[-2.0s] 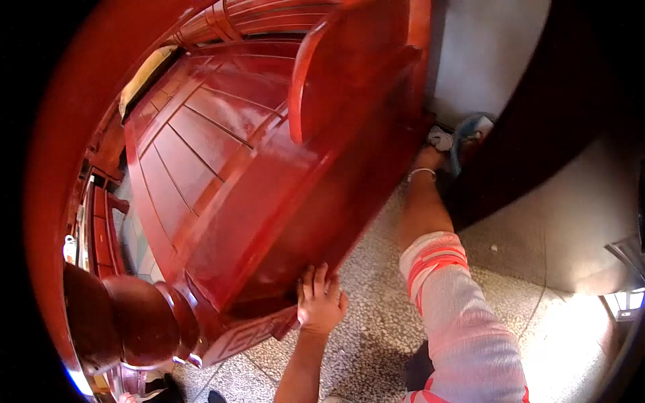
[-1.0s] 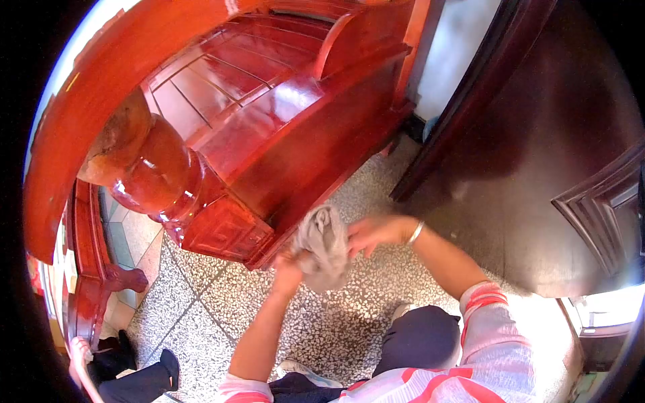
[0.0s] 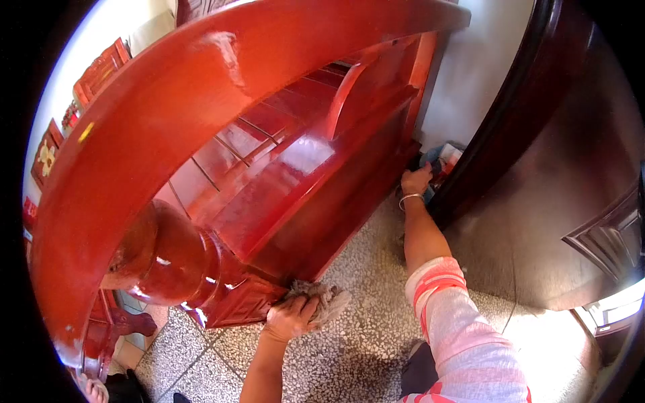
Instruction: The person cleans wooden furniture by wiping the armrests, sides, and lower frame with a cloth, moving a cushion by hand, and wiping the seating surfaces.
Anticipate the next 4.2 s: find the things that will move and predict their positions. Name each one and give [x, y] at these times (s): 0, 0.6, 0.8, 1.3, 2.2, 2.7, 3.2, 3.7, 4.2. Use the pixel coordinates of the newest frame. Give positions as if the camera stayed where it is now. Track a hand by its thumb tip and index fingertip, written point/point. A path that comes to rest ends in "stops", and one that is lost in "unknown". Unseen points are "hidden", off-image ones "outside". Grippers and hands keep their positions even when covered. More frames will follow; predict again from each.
grey-beige cleaning cloth: [322, 301] [303, 367] outside outside outside [288, 375] [349, 255] [388, 252] [398, 251]
left hand: [318, 320]/[317, 299] [264, 355]/[266, 338] [185, 395]/[191, 387] unknown
right hand: [408, 171]/[430, 162] [385, 204]/[391, 176] [387, 221]/[377, 199] [320, 385]/[292, 369] outside outside [307, 160]/[322, 134] [371, 157]/[379, 145] [399, 136]/[408, 115]

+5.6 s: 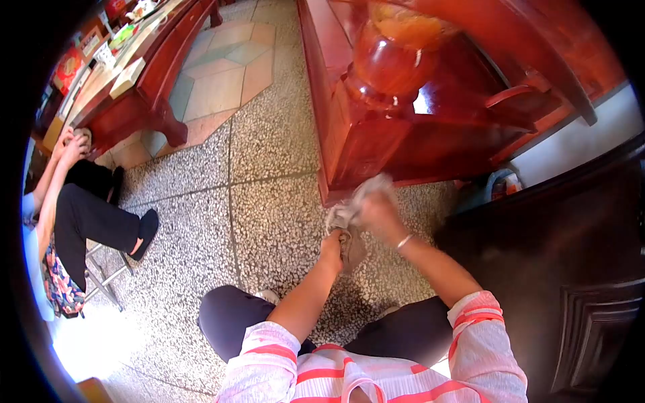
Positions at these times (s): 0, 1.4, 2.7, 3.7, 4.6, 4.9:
grey-beige cleaning cloth: [351, 217] [317, 213] [309, 152] [302, 101] [304, 105] [312, 169]
left hand: [338, 228]/[347, 230] [329, 215]/[323, 211] [320, 161]/[318, 151] [316, 110]/[307, 95] [320, 123]/[313, 104] [327, 187]/[322, 175]
right hand: [361, 221]/[363, 213] [371, 264]/[362, 245] [364, 274]/[353, 253] outside outside outside

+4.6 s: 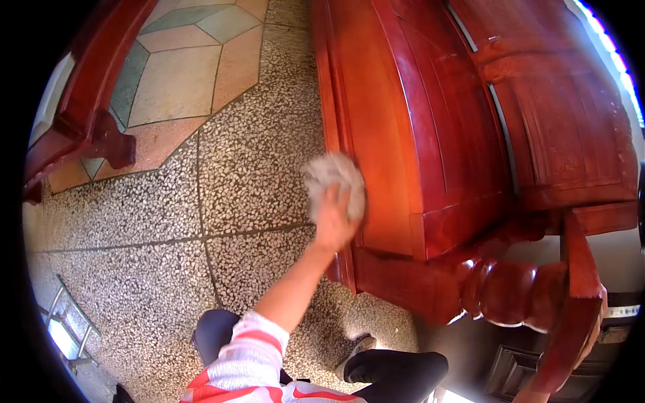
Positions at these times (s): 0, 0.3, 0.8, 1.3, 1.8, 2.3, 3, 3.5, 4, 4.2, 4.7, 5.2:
grey-beige cleaning cloth: [334, 181] [340, 269] [325, 152] [338, 276] [336, 278] [362, 290] [334, 303] [347, 262] [332, 164] [327, 101] [321, 23] [334, 151]
left hand: [353, 215]/[349, 188] [363, 298]/[352, 277] [350, 163]/[337, 140] [356, 297]/[350, 277] [315, 274]/[327, 265] [338, 279]/[353, 273] [301, 293]/[316, 282] [369, 268]/[361, 259] [350, 193]/[341, 168] [343, 127]/[338, 103] [329, 33]/[329, 24] [341, 187]/[344, 160]
right hand: [581, 320]/[594, 294] [573, 321]/[598, 300] [574, 312]/[599, 300] [577, 314]/[601, 300] [576, 288]/[592, 285] [572, 289]/[592, 291] [591, 331]/[592, 295] [586, 340]/[594, 324] [601, 308]/[607, 274] [603, 278]/[602, 246] [610, 247]/[601, 221] [593, 297]/[605, 264]

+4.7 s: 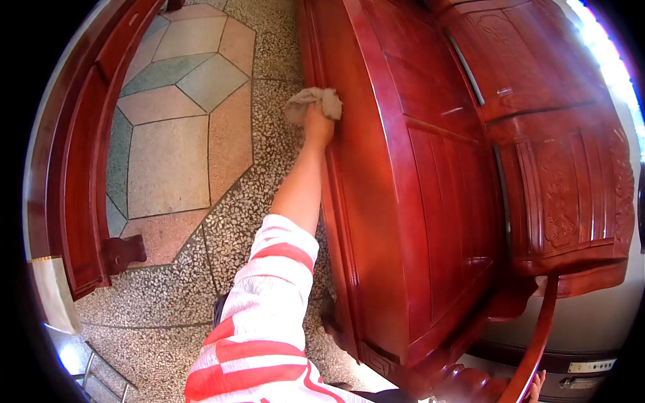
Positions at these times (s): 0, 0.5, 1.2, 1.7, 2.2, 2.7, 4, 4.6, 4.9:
grey-beige cleaning cloth: [314, 104] [337, 261] [318, 118] [331, 233] [356, 388] [330, 376] [343, 369] [362, 356] [352, 332]
left hand: [325, 118]/[323, 102] [345, 292]/[347, 271] [323, 126]/[322, 111] [339, 253]/[343, 236] [347, 372]/[364, 370] [338, 366]/[341, 358] [346, 365]/[348, 352] [369, 354]/[355, 341] [365, 334]/[355, 320]
right hand: outside/[535, 378] outside/[531, 398] outside/[541, 387] outside/[537, 401] outside outside outside outside outside

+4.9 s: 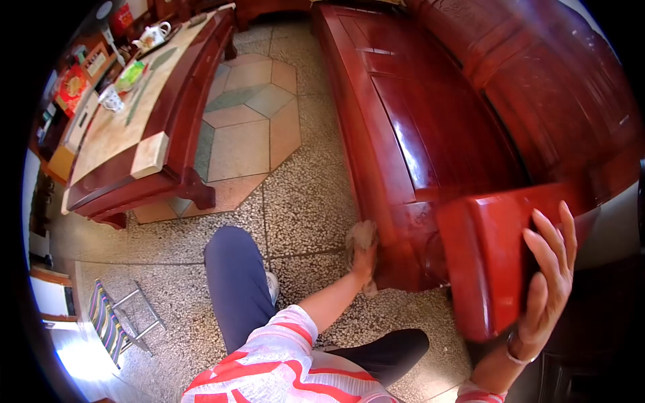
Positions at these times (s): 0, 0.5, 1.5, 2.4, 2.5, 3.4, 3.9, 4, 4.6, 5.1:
grey-beige cleaning cloth: [362, 242] [356, 251] [354, 249] [377, 333] [384, 335] [437, 277] [351, 290] [338, 251] [318, 231] [249, 171]
left hand: [372, 239]/[367, 233] [361, 258]/[359, 256] [359, 247]/[359, 254] [377, 319]/[381, 318] [389, 320]/[392, 320] [361, 311]/[374, 299] [354, 318]/[374, 305] [350, 309]/[370, 296] [296, 207]/[292, 195] [227, 184]/[252, 193]
right hand: [544, 276]/[531, 236] [538, 260]/[541, 216] [514, 271]/[539, 240] [368, 339]/[391, 314] [379, 336]/[398, 312] [433, 281]/[439, 273] [352, 300]/[356, 291] [346, 260]/[350, 250] [322, 239]/[325, 232] [203, 204]/[215, 178]

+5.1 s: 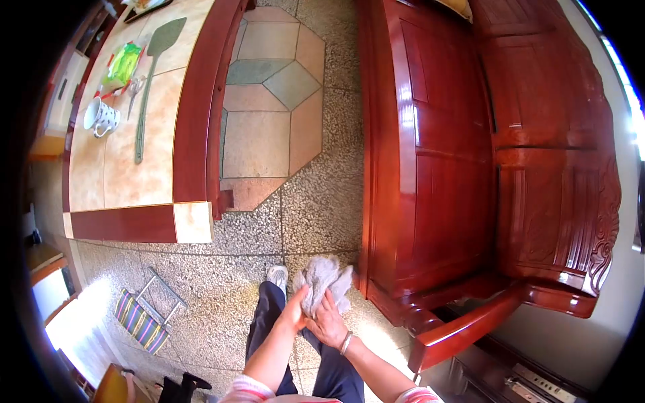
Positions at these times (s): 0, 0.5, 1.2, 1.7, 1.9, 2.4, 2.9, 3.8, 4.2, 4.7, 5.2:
grey-beige cleaning cloth: [324, 282] [346, 224] [367, 159] [365, 94] [366, 128] [364, 59] [362, 64] hidden hidden hidden hidden
golden-yellow cushion: [456, 7] [456, 7] [456, 7] [456, 7] [456, 7] [456, 7] [456, 7] [440, 121] [477, 115] [482, 142] [465, 222]
left hand: [306, 287]/[320, 285] [340, 221]/[346, 224] [374, 163]/[361, 151] [375, 100]/[363, 91] [376, 130]/[364, 127] [373, 56]/[366, 61] [368, 62]/[364, 65] [356, 70]/[353, 74] [349, 71]/[346, 74] [358, 63]/[354, 66] [359, 65]/[354, 69]
right hand: [307, 319]/[307, 297] [409, 210]/[413, 186] [409, 91]/[415, 80] [407, 91]/[415, 81] [408, 91]/[415, 82] [408, 93]/[414, 83] [439, 10]/[428, 18] [483, 161]/[480, 160] [483, 126]/[493, 130] [488, 155]/[489, 154] [502, 233]/[502, 257]

